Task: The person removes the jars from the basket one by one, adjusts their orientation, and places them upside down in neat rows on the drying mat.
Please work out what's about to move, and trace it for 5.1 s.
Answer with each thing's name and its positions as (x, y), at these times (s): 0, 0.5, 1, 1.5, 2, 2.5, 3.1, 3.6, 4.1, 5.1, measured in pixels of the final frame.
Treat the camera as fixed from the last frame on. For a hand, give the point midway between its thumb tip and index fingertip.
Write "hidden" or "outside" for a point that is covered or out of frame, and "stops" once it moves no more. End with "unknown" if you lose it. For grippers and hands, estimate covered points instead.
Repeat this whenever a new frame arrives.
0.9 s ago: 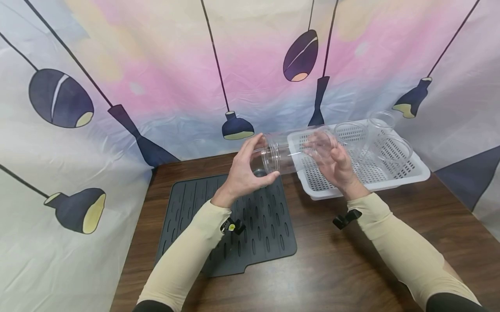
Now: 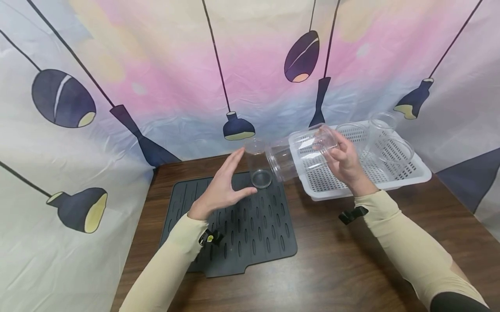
clear plastic jar: (301, 153) (295, 158) (287, 166) (283, 170) (279, 175) (276, 179) (270, 183) (267, 186) (266, 188) (264, 189)
left hand: (244, 168) (237, 192) (230, 206) unknown
right hand: (317, 138) (311, 140) (300, 146) (290, 153) (279, 161) (272, 167) (264, 173) (258, 177) (255, 178) (252, 179)

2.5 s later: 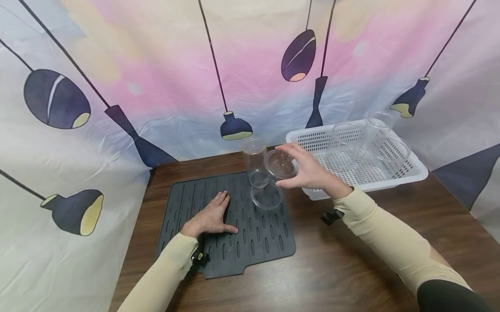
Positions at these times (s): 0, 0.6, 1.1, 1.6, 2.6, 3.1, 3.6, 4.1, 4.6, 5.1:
clear plastic jar: (273, 179) (268, 183) (265, 186) (264, 188) stops
right hand: (270, 167) (261, 173) (256, 177) (253, 178) (250, 179) (249, 181) (259, 172) (286, 147) (308, 133) (322, 130)

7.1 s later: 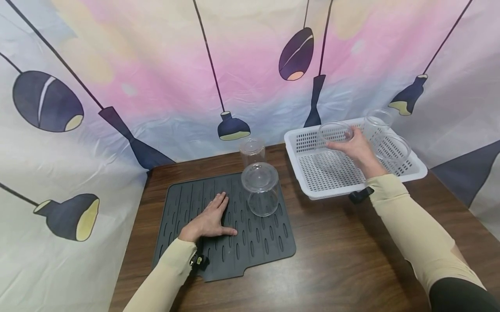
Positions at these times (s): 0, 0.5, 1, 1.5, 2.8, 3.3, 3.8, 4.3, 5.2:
wide clear plastic jar: (332, 148) (332, 148) (331, 147) (330, 146) (327, 144) (326, 145) (325, 144) (321, 142) (302, 145)
right hand: (333, 135) (332, 137) (331, 136) (328, 133) (324, 132) (322, 132) (319, 132) (314, 134) (293, 142)

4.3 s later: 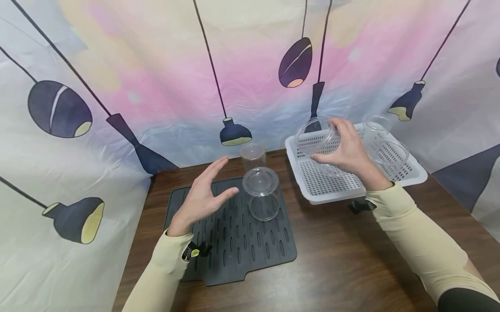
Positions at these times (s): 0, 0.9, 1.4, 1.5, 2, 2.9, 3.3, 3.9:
wide clear plastic jar: (319, 146) (300, 148) (288, 153) (286, 154) (278, 159) (274, 163) (273, 163) (267, 162)
left hand: (227, 173) (245, 157) (252, 154) (254, 154) (259, 153) (265, 156) (265, 156) (259, 155)
right hand: (313, 139) (293, 147) (283, 153) (281, 154) (275, 160) (270, 162) (270, 163) (277, 154)

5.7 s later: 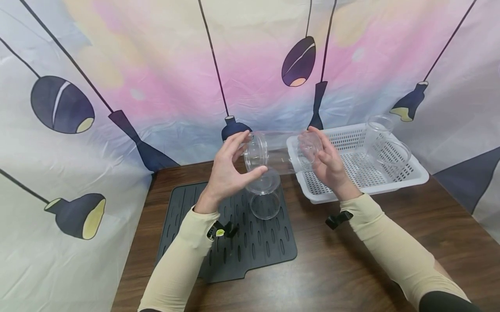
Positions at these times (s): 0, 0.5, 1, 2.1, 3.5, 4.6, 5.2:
wide clear plastic jar: (283, 153) (283, 152) (286, 152) (284, 168) (274, 216) (269, 225) (269, 225)
left hand: (252, 149) (252, 150) (250, 153) (222, 172) (224, 208) unknown
right hand: (307, 139) (303, 143) (305, 140) (304, 146) (269, 201) (254, 221) (252, 227)

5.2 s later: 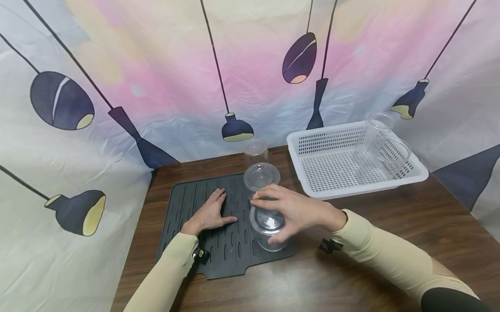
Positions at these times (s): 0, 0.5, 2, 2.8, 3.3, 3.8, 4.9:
right hand: (253, 224) (253, 224) (303, 161) (341, 141) (364, 133) (378, 130) (392, 140)

